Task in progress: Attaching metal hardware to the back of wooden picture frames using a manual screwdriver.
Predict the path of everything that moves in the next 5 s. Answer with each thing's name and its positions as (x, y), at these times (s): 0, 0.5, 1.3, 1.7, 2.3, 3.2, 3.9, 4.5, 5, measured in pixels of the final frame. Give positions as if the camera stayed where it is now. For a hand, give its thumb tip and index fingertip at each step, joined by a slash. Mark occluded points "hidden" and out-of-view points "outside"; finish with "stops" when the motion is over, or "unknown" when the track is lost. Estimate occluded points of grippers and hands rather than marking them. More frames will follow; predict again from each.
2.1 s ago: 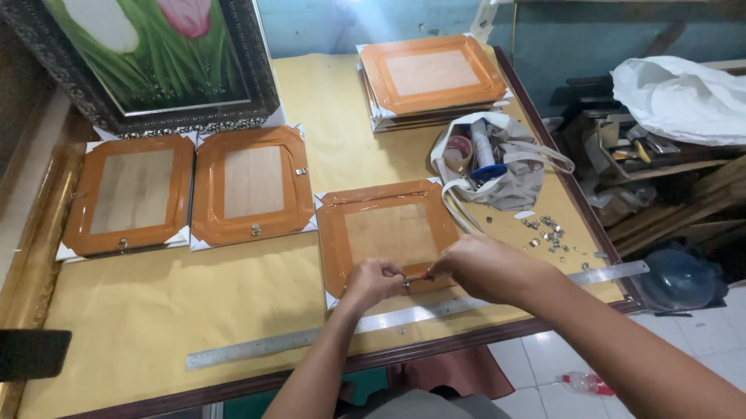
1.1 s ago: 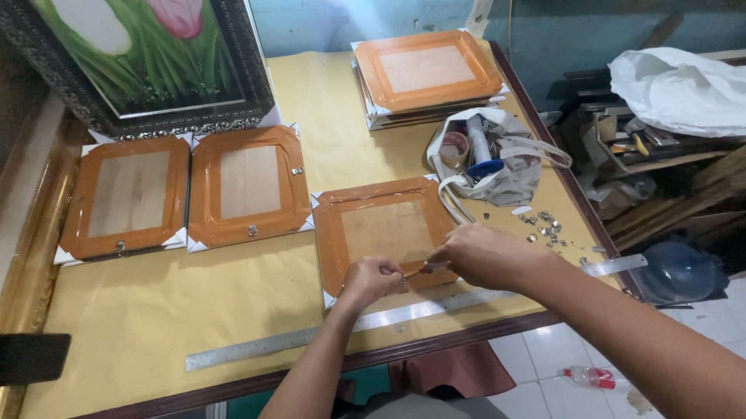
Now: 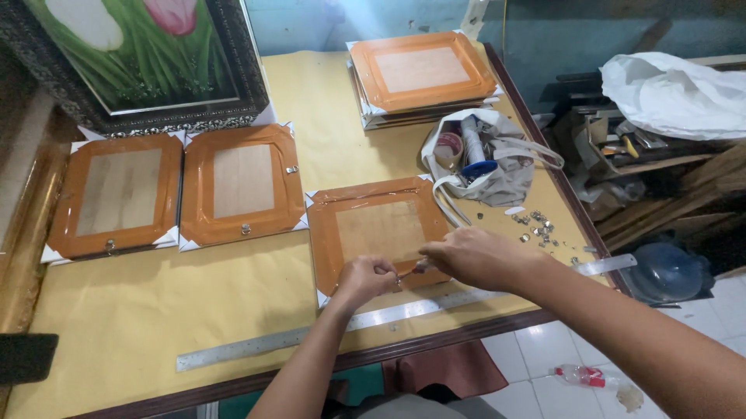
left hand: (391, 280)/(396, 276) (391, 281)/(394, 275) (391, 279)/(395, 275) (391, 279)/(394, 273) (390, 279)/(394, 275) (389, 297)/(390, 283) (391, 294)/(395, 290) (396, 288)/(397, 282) (395, 288)/(396, 279)
right hand: (437, 260)/(427, 260) (432, 270)/(422, 266) (439, 263)/(443, 248) (425, 246)/(434, 255) (431, 253)/(438, 266) (446, 259)/(429, 269) (429, 270)/(424, 273) (433, 270)/(438, 276) (418, 268)/(419, 266)

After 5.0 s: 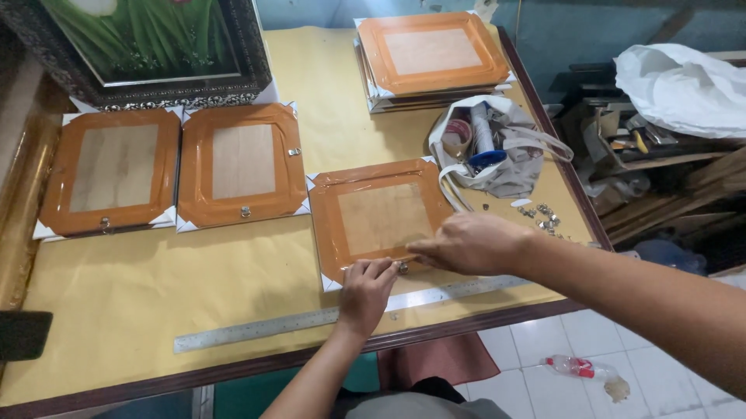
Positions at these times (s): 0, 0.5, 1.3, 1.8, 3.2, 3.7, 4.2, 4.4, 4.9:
right hand: (421, 256)/(421, 254) (443, 257)/(432, 262) (423, 247)/(428, 254) (432, 266)/(420, 272) (426, 259)/(413, 265) (453, 263)/(425, 258) (438, 254)/(436, 245) (428, 246)/(445, 226) (437, 250)/(424, 255)

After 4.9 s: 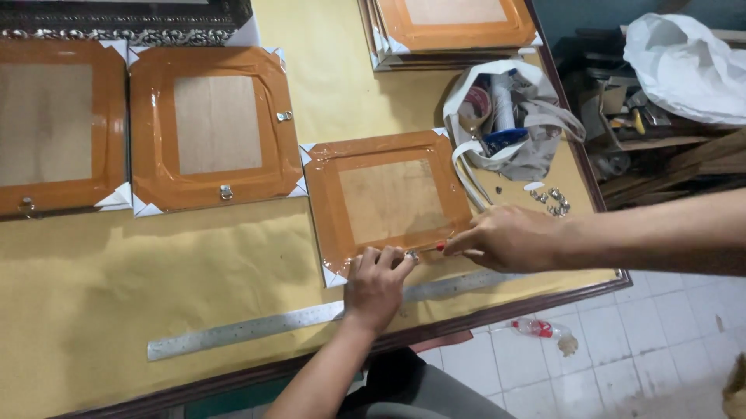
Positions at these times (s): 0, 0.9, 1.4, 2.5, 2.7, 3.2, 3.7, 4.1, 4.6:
right hand: (464, 250)/(446, 253) (458, 255)/(436, 250) (482, 262)/(453, 265) (460, 253)/(438, 259) (460, 244)/(448, 236) (468, 253)/(448, 270) (459, 228)/(458, 217) (468, 250)/(446, 249) (457, 256)/(449, 227)

